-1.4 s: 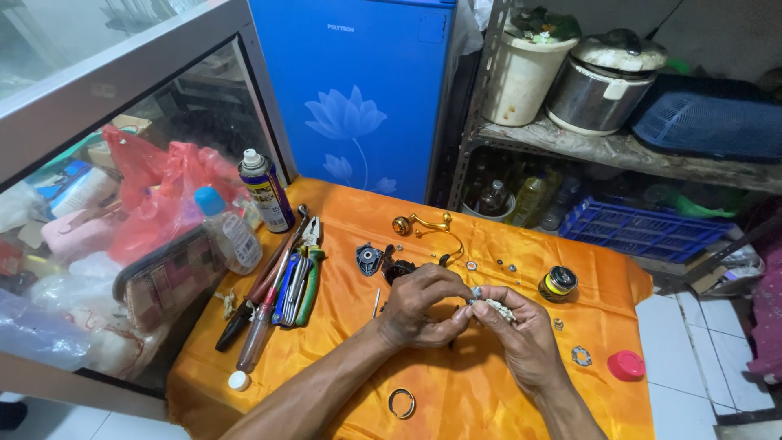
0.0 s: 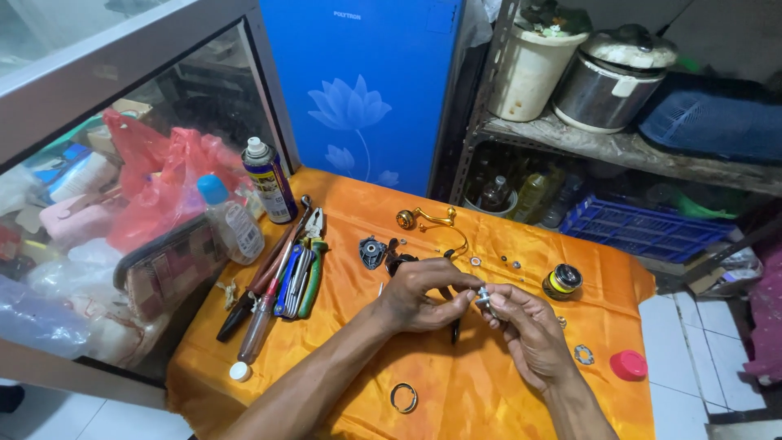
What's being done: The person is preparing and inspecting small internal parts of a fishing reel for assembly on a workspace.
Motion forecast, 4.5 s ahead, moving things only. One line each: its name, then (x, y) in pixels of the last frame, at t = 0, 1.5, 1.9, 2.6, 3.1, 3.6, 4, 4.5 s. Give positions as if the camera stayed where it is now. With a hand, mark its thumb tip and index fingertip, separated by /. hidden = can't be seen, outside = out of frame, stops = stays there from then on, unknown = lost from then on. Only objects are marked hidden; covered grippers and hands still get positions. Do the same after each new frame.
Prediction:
left hand: (473, 293)/(481, 283) (463, 296)/(470, 288) (469, 296)/(474, 285) (469, 297)/(473, 287) (470, 292)/(479, 283) (462, 284)/(473, 278) (467, 280)/(475, 271) (470, 274)/(472, 249)
right hand: (493, 300)/(483, 292) (480, 304)/(475, 292) (492, 300)/(480, 284) (487, 305)/(481, 286) (497, 298)/(490, 283) (499, 294)/(484, 278) (500, 290)/(489, 277) (506, 291)/(493, 277)

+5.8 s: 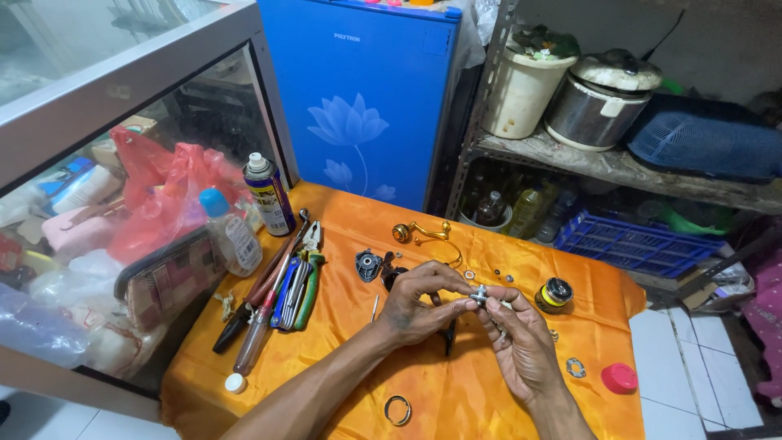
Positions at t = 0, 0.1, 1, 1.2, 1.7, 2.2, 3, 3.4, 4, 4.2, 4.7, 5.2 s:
small silver gear: (480, 296) (480, 296) (482, 296) (483, 300) (485, 301) (483, 309) (481, 303) (480, 305) (479, 305) (480, 308) stops
crumpled white tissue: (505, 309) (505, 309) (508, 310) (509, 313) (498, 326) (495, 337) stops
left hand: (474, 306)/(473, 290) (474, 305)/(473, 290) (473, 307)/(477, 283) (475, 310)/(482, 288) (473, 318)/(485, 298) (475, 316)/(489, 296) (472, 310)/(485, 290) (474, 313)/(483, 294) (475, 315)/(478, 297) (475, 318)/(477, 299) (477, 320)/(484, 302) (478, 319)/(487, 302)
right hand: (491, 303)/(491, 292) (490, 306)/(491, 293) (487, 305)/(489, 287) (489, 304)/(488, 292) (482, 306)/(474, 305) (485, 313)/(490, 318) (488, 310)/(490, 310) (486, 313)/(486, 314) (486, 312)/(484, 314) (485, 312)/(481, 316) (485, 314)/(483, 328) (491, 314)/(491, 324)

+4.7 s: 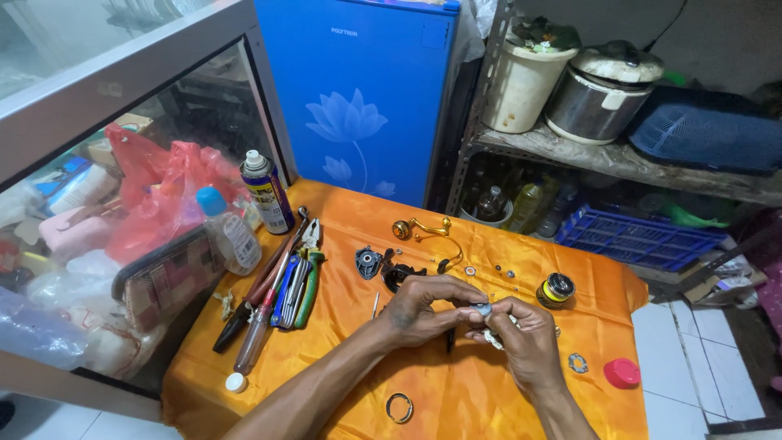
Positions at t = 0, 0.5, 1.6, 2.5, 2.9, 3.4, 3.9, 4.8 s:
small silver gear: (483, 309) (484, 310) (482, 302) (481, 300) (476, 293) (476, 289) (480, 294) (485, 305)
left hand: (478, 317)/(485, 299) (479, 316)/(488, 299) (477, 307)/(481, 297) (471, 300)/(482, 292) (468, 294)/(478, 285) (468, 294)/(471, 283) (471, 294)/(479, 286) (477, 308)/(488, 296)
right hand: (486, 310)/(485, 324) (492, 310)/(493, 320) (485, 308)/(483, 313) (497, 303)/(484, 303) (500, 301)/(493, 303) (493, 298)/(492, 297) (488, 305)/(485, 298) (492, 308)/(494, 315)

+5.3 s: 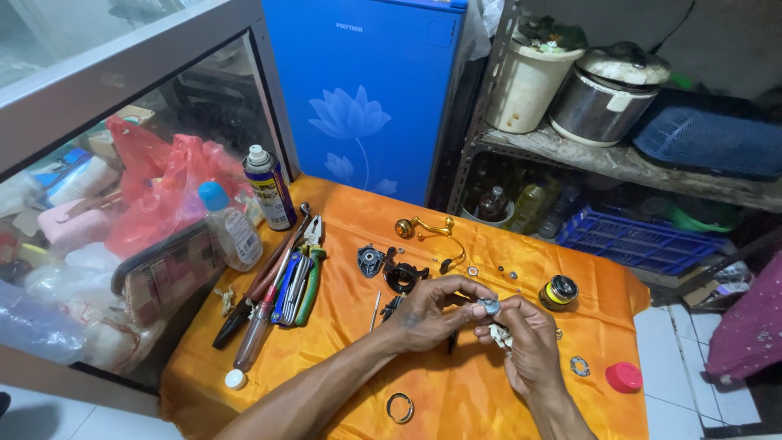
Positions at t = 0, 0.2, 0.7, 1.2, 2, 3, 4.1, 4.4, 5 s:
small silver gear: (490, 307) (490, 308) (490, 302) (491, 308) (488, 302) (475, 278) (480, 280) (470, 268) (479, 281)
crumpled white tissue: (501, 336) (503, 338) (498, 335) (502, 337) (496, 333) (505, 315) (496, 301) (499, 298) (517, 318)
left hand: (486, 310)/(493, 298) (483, 311)/(494, 300) (481, 304)/(489, 294) (488, 314)/(499, 300) (487, 311)/(493, 293) (467, 279)/(478, 271) (470, 281)/(483, 272) (462, 271)/(471, 259) (474, 286)/(484, 272)
right hand: (496, 309)/(497, 318) (500, 302)/(497, 316) (492, 307)/(493, 314) (497, 309)/(500, 318) (496, 302)/(495, 312) (522, 298)/(494, 281) (498, 300)/(494, 281) (502, 296)/(503, 288) (526, 306)/(505, 294)

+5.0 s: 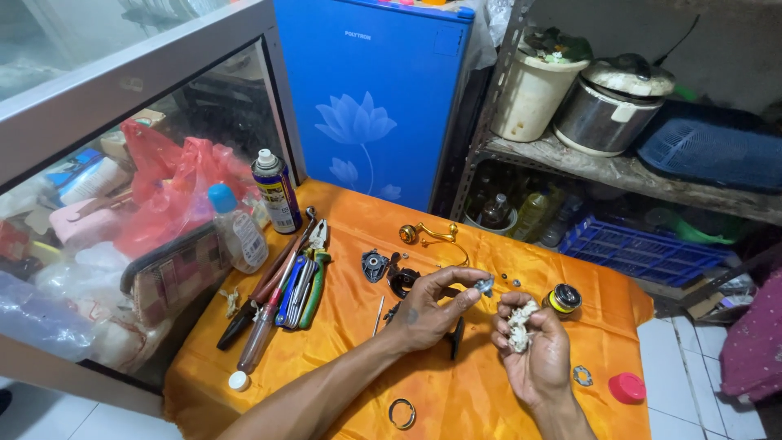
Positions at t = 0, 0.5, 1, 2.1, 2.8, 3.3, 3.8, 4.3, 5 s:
small silver gear: (484, 287) (487, 292) (482, 284) (491, 301) (492, 314) (493, 316) (493, 312) (495, 315) (492, 309)
crumpled white tissue: (520, 325) (514, 324) (522, 336) (501, 334) (516, 331) (520, 332) (509, 343) (510, 345) (522, 326)
left hand: (479, 292)/(489, 279) (482, 300)/(490, 280) (477, 291)/(487, 278) (485, 306)/(497, 288) (490, 324)/(494, 301) (493, 330)/(499, 305) (489, 318)/(501, 300) stops
right hand: (530, 314)/(509, 301) (513, 307)/(514, 295) (518, 316)/(511, 311) (496, 311)/(486, 308) (494, 320)/(483, 327) (498, 322)/(498, 333) (502, 319)/(505, 323) (505, 313)/(506, 323) (499, 316)/(493, 313)

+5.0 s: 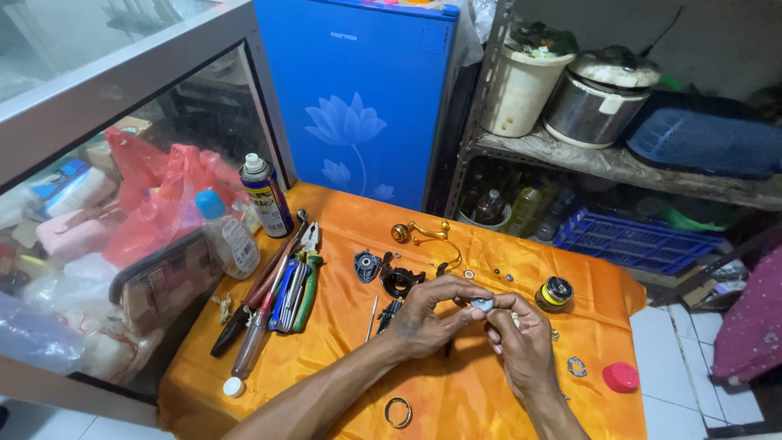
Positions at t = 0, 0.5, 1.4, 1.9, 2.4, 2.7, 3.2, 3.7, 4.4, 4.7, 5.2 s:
small silver gear: (483, 304) (487, 309) (470, 281) (477, 290) (476, 291) (476, 292) (474, 291) (469, 287) (474, 297) (465, 286) (473, 298)
crumpled white tissue: (513, 320) (506, 338) (516, 314) (499, 306) (503, 293) (494, 296) (491, 299) (496, 306) (487, 312) (493, 303) (489, 310)
left hand: (483, 313)/(490, 295) (479, 311)/(493, 299) (464, 283)/(473, 272) (473, 293)/(467, 286) (471, 295)/(462, 289) (468, 291)/(469, 268) (468, 290)/(469, 274) (462, 285)/(464, 253) (466, 296)/(468, 282) (458, 286)/(461, 266) (466, 294)/(472, 278)
right hand: (490, 311)/(485, 308) (494, 311)/(502, 318) (512, 305)/(509, 298) (480, 301)/(482, 287) (504, 295)/(502, 279) (494, 299)/(493, 278) (490, 303)/(486, 288) (505, 301)/(500, 288) (486, 304)/(482, 288) (499, 296)/(492, 283) (484, 303)/(479, 288)

